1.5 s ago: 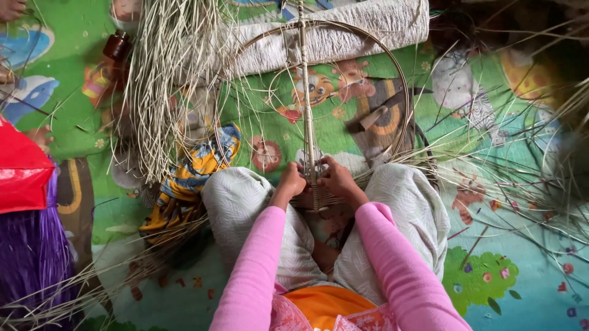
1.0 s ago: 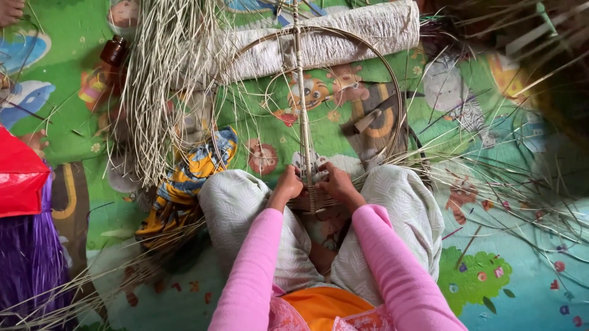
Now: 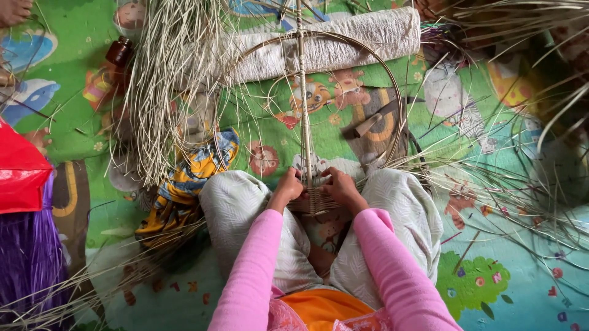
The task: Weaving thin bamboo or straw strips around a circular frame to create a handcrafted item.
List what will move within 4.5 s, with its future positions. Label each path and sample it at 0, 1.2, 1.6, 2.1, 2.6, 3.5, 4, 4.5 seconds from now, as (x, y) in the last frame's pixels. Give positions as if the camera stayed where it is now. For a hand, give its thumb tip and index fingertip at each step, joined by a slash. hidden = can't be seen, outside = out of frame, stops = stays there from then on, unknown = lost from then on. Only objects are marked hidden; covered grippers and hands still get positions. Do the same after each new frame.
left hand: (304, 187)/(299, 177) (307, 186)/(300, 177) (309, 187)/(300, 178) (309, 187)/(301, 180) (298, 180)/(292, 168) (218, 146)/(219, 137) (169, 170)/(167, 156) (182, 155)/(182, 157)
right hand: (322, 190)/(323, 177) (322, 188)/(319, 176) (321, 188)/(321, 176) (323, 188)/(322, 178) (324, 176)/(325, 163) (330, 171)/(334, 163) (333, 172)/(337, 167) (333, 173)/(336, 168)

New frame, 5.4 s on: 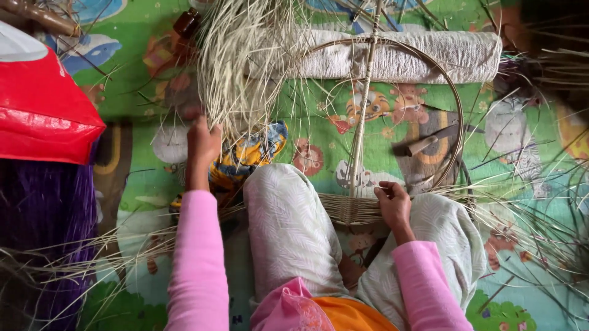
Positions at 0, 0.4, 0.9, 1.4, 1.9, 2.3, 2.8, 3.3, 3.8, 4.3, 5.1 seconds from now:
thin pale straw strip: (202, 109) (218, 148) (233, 126) (305, 163) (349, 201) (370, 192) (359, 201) (388, 208) (353, 190) (364, 208) (388, 209)
left hand: (218, 126)/(210, 123) (216, 158)/(219, 158) (236, 136)/(240, 131) (303, 176)/(308, 179) (343, 204)/(343, 204) (354, 195)/(355, 197) (354, 205)/(351, 205) (347, 228)/(342, 232) (335, 204)/(336, 207) (355, 216)/(354, 216) (364, 215)/(364, 213)
right hand: (377, 190)/(381, 185) (375, 187)/(379, 182) (378, 187)/(381, 182) (346, 195)/(349, 181) (366, 203)/(358, 207) (393, 200)/(396, 185) (358, 204)/(359, 204) (430, 191)/(434, 191) (437, 199)/(441, 190) (367, 209)/(365, 209) (426, 219)/(417, 229)

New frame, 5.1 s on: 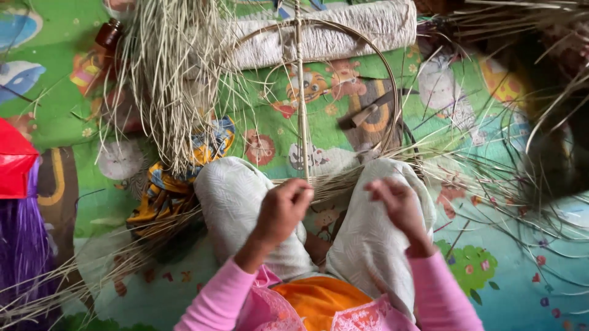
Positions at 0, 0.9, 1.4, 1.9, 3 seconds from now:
thin pale straw strip: (336, 182) (341, 189) (347, 182) (372, 171) (349, 167)
left hand: (311, 192)/(312, 190) (340, 195)/(340, 194) (316, 186)/(312, 186) (284, 171)/(281, 171) (273, 160)/(269, 160)
right hand: (373, 184)/(368, 196) (346, 188)/(344, 193) (403, 186)/(395, 199) (496, 172)/(491, 167) (452, 176)/(452, 183)

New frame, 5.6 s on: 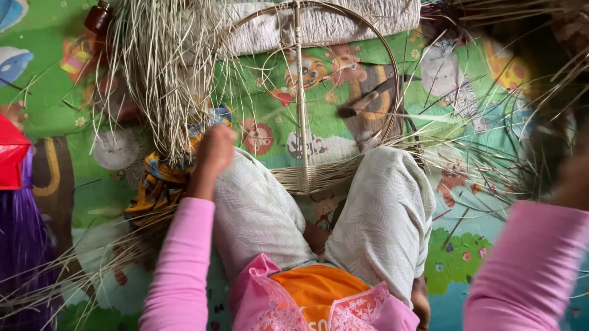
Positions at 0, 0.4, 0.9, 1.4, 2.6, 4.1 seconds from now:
thin pale straw strip: (396, 147) (316, 144) (318, 156) (317, 155) (311, 154) (210, 157)
left hand: (229, 136)/(233, 136) (309, 145)/(308, 147) (306, 176)/(313, 155) (305, 170)/(310, 156) (300, 152)/(299, 154) (43, 188)/(72, 171)
right hand: (573, 133)/(579, 120) (317, 148)/(317, 145) (331, 152)/(329, 155) (326, 151)/(323, 153) (321, 153)/(320, 154) (320, 150)/(323, 155)

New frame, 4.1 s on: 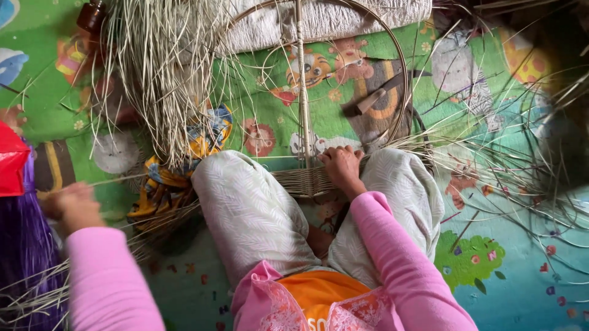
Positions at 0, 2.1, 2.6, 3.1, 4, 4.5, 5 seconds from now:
thin pale straw strip: (207, 165) (162, 195) (301, 163) (314, 162) stops
right hand: (321, 155)/(326, 159) (324, 159)/(333, 161) (331, 158)/(337, 159) (337, 157)/(347, 159) (346, 155)/(344, 142) (343, 155)/(341, 142) (344, 158)/(339, 147)

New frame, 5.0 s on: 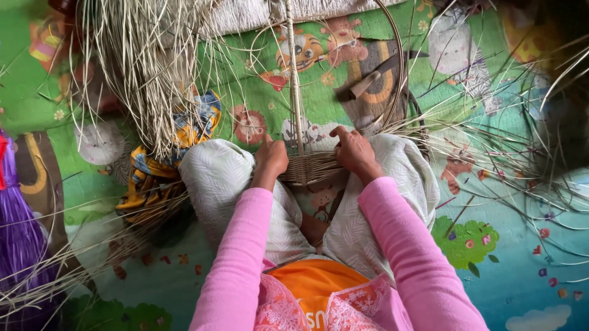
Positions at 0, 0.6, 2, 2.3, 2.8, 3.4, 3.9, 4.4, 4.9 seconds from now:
left hand: (279, 155)/(281, 155) (279, 156)/(280, 155) (290, 142)/(286, 131) (292, 142)/(292, 134) (259, 124)/(261, 115) (218, 110)/(219, 103) (165, 95)/(152, 67) (185, 111)/(193, 115) (192, 95)/(194, 86)
right hand: (338, 149)/(333, 137) (337, 151)/(334, 138) (337, 142)/(334, 131) (321, 135)/(320, 142) (328, 135)/(329, 137) (328, 136)/(330, 137) (327, 138)/(329, 141) stops

